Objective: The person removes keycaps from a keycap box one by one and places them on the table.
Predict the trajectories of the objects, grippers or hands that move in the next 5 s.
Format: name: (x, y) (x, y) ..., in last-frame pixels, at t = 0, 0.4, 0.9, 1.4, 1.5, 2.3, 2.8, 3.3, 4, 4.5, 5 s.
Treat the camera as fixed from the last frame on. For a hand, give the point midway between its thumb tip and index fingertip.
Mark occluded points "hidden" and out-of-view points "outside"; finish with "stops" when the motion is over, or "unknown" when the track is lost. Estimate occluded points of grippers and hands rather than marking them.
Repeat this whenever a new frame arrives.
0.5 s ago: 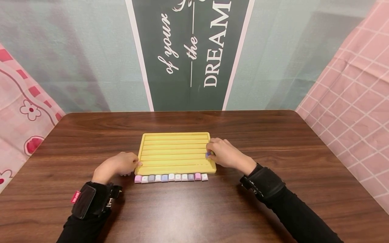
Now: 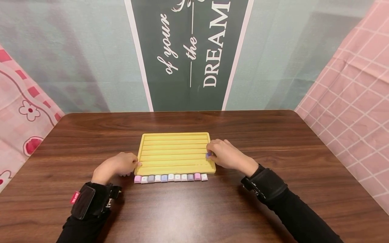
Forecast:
purple keycap: (208, 155) (209, 159) (211, 162) (212, 165) (212, 165) (212, 166) (212, 170) (211, 176) stops
right hand: (213, 159) (215, 162) (215, 167) (217, 169) (217, 169) (218, 170) (218, 173) (217, 179) (216, 179) (214, 178) (215, 159)

